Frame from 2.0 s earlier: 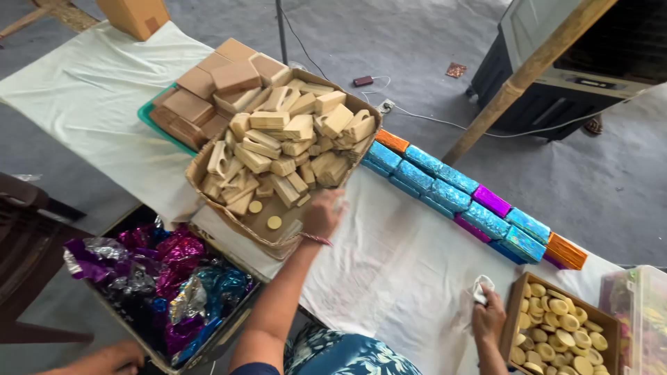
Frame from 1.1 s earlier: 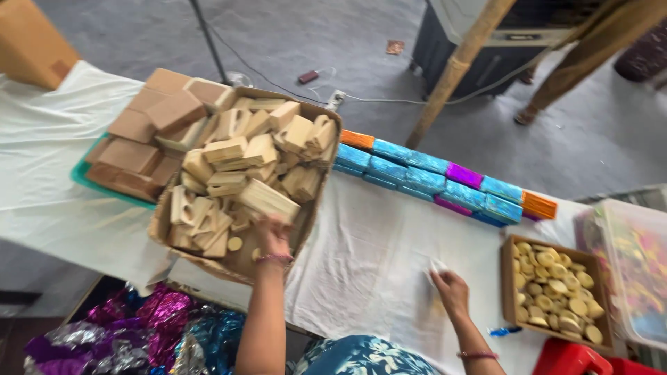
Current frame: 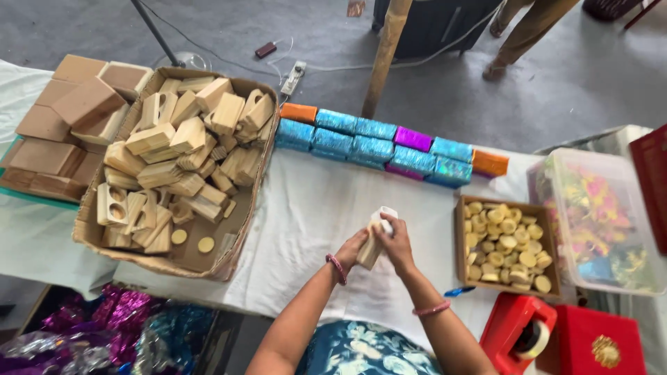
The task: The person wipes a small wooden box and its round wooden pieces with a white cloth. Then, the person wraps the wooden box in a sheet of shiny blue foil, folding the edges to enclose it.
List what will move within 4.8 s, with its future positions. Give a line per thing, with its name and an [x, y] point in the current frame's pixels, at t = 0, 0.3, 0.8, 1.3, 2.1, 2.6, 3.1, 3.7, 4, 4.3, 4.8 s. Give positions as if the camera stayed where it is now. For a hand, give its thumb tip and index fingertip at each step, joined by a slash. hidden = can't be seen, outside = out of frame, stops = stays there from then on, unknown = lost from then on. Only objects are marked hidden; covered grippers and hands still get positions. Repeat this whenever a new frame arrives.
small wooden box with swivel lid: [371, 246] [361, 243] [357, 244] [366, 240] [354, 226] [359, 239] [358, 243] [353, 227] [348, 222] [356, 230] [352, 226]
white wiping cloth: [385, 219] [385, 233] [363, 222] [376, 217] [366, 258] [366, 226] [367, 237] [353, 241] [350, 246] [368, 229] [363, 241]
left hand: [366, 229]/[374, 225] [348, 230]/[359, 225] [352, 217]/[365, 212] [362, 218]/[371, 209] [355, 215]/[359, 204] [360, 218]/[374, 217] [358, 220]/[372, 223] [344, 212]/[362, 220] [340, 210]/[360, 218] [343, 216]/[371, 218] [356, 232]/[361, 220]
right hand: [376, 227]/[381, 215] [378, 228]/[378, 227] [368, 241]/[362, 227] [377, 235]/[372, 233] [371, 246]/[366, 241] [371, 246]/[368, 221] [373, 250]/[366, 235] [353, 258]/[351, 246] [360, 254]/[355, 243] [357, 249]/[366, 234] [369, 256]/[361, 250]

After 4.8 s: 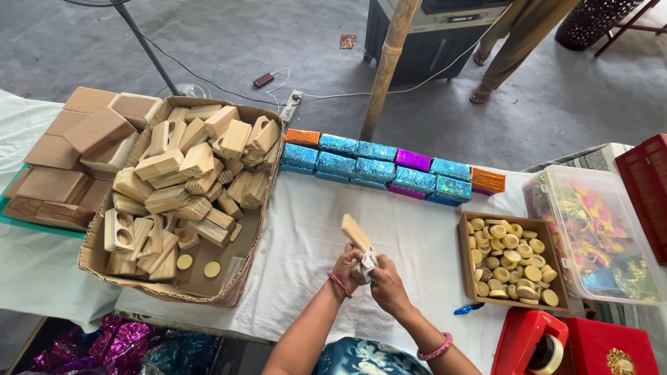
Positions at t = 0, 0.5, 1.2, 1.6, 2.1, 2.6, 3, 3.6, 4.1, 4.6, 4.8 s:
small wooden box with swivel lid: [359, 248] [359, 252] [364, 258] [366, 258] [353, 246] [357, 249] [354, 248] [363, 251] [354, 245] [360, 256] [368, 292]
white wiping cloth: [369, 264] [382, 266] [382, 252] [383, 254] [369, 273] [369, 269] [365, 277] [371, 290] [365, 256] [367, 258] [370, 243]
left hand: [361, 255]/[365, 242] [367, 254]/[364, 238] [378, 261]/[380, 249] [380, 257]/[380, 253] [366, 242]/[367, 241] [373, 247]/[366, 240] [372, 248]/[369, 246] [379, 253]/[363, 243] [379, 257]/[384, 247] [382, 289]/[390, 283] [385, 290]/[384, 284]
right hand: [376, 278]/[367, 272] [380, 262]/[379, 259] [382, 265]/[380, 257] [382, 267]/[378, 257] [369, 284]/[366, 276] [367, 282]/[365, 278] [375, 288]/[367, 283] [369, 284]/[362, 279] [362, 283]/[361, 261] [367, 285]/[361, 261] [366, 274]/[364, 247]

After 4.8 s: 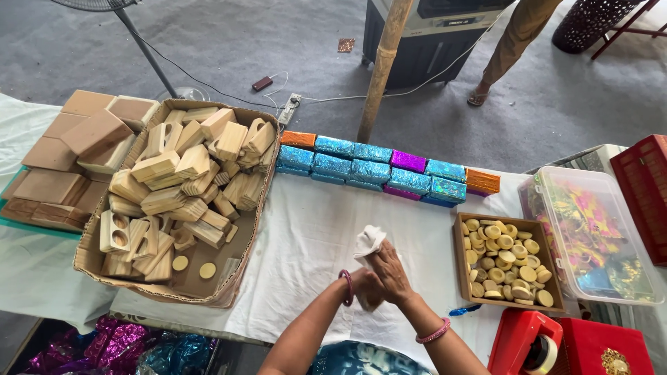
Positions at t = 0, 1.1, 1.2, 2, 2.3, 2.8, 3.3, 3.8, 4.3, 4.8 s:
small wooden box with swivel lid: [368, 292] [375, 250] [379, 253] [370, 249] [360, 249] [364, 249] [362, 251] [367, 255] [360, 251] [365, 250]
white wiping cloth: [369, 242] [379, 277] [382, 276] [386, 248] [382, 285] [377, 294] [375, 296] [373, 304] [373, 284] [383, 289]
left hand: [385, 290]/[384, 283] [386, 253]/[370, 226] [390, 262]/[375, 227] [374, 257]/[379, 239] [368, 250]/[361, 231] [367, 254]/[363, 230] [364, 246]/[366, 232] [365, 242]/[372, 240] [364, 247]/[373, 247] [368, 245]/[375, 244]
right hand: [365, 272]/[363, 245] [382, 255]/[376, 250] [387, 259]/[385, 249] [379, 260]/[381, 255] [381, 261]/[374, 261] [372, 270]/[367, 267] [371, 271]/[367, 265] [369, 276]/[364, 273] [368, 277]/[365, 268] [373, 273]/[365, 271]

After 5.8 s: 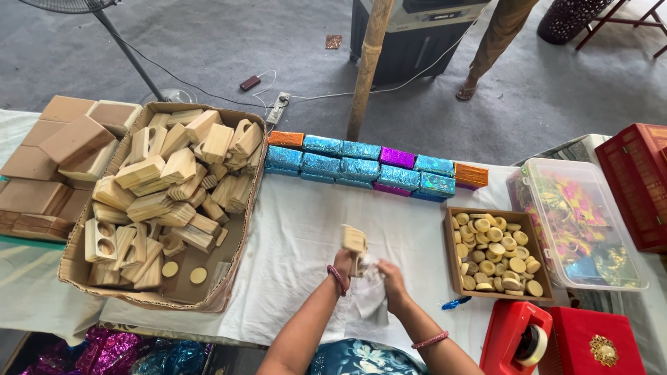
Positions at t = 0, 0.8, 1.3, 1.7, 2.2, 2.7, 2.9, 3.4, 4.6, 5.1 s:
small wooden box with swivel lid: [354, 248] [360, 246] [381, 294] [382, 279] [352, 232] [351, 229] [345, 235] [374, 253] [348, 239] [372, 234]
white wiping cloth: [371, 285] [369, 234] [383, 245] [406, 246] [367, 247] [365, 255] [367, 292] [389, 244] [353, 244] [361, 246]
left hand: [357, 244]/[364, 246] [386, 258]/[392, 252] [384, 285]/[388, 290] [380, 267]/[386, 272] [360, 232]/[358, 234] [358, 232]/[352, 233] [350, 232]/[344, 233] [378, 247]/[380, 244] [348, 232]/[359, 231] [360, 237]/[376, 236]
right hand: [366, 270]/[361, 264] [358, 266]/[365, 236] [396, 223]/[392, 248] [421, 228]/[411, 245] [360, 275]/[366, 258] [355, 278]/[359, 268] [363, 263]/[361, 267] [393, 241]/[394, 229] [360, 266]/[361, 251] [366, 261]/[367, 250]

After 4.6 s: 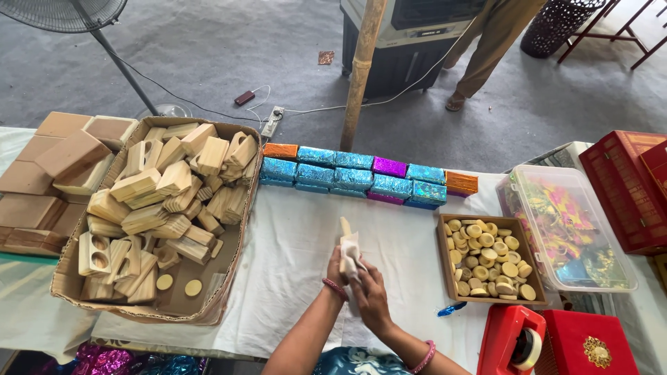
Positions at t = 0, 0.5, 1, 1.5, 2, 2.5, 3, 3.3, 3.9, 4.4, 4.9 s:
small wooden box with swivel lid: [346, 250] [370, 244] [362, 282] [362, 272] [364, 287] [366, 248] [352, 241] [364, 244] [368, 285] [366, 269] [360, 270]
white wiping cloth: [350, 255] [358, 257] [385, 234] [380, 241] [386, 234] [357, 249] [345, 262] [378, 241] [399, 245] [390, 259] [371, 258]
left hand: [345, 243]/[357, 242] [358, 248]/[374, 246] [360, 255]/[376, 259] [354, 254]/[369, 261] [363, 262]/[380, 269] [348, 252]/[367, 251] [338, 244]/[360, 244] [351, 247]/[368, 247] [368, 275]/[378, 276] [372, 273]/[353, 247] [359, 256]/[363, 245]
right hand: [358, 277]/[359, 261] [364, 272]/[364, 261] [384, 259]/[381, 243] [377, 273]/[374, 254] [387, 246]/[388, 237] [355, 273]/[356, 256] [347, 287]/[345, 272] [363, 260]/[376, 240] [391, 237]/[392, 236] [392, 249]/[383, 248] [368, 272]/[374, 254]

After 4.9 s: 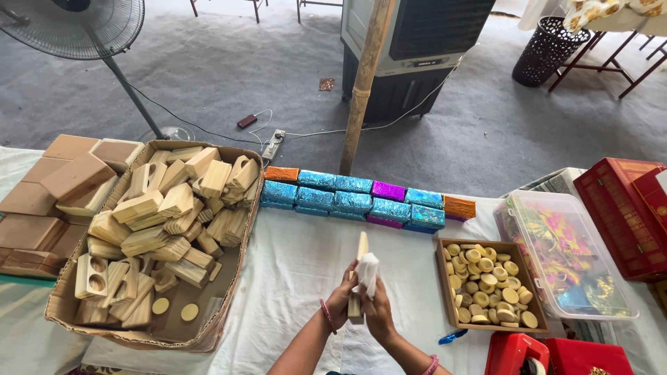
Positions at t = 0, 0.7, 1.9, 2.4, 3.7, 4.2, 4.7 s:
small wooden box with swivel lid: [357, 284] [350, 268] [366, 300] [355, 266] [359, 271] stops
white wiping cloth: [368, 272] [365, 283] [407, 256] [362, 297] [365, 305] stops
left hand: [356, 270]/[361, 259] [343, 264]/[353, 265] [371, 303]/[376, 286] [354, 268]/[352, 259] unknown
right hand: [365, 286]/[371, 267] [359, 297]/[364, 282] [400, 258]/[402, 254] [366, 304]/[362, 289] [373, 305]/[366, 302] [372, 309]/[365, 301] [378, 309]/[369, 303]

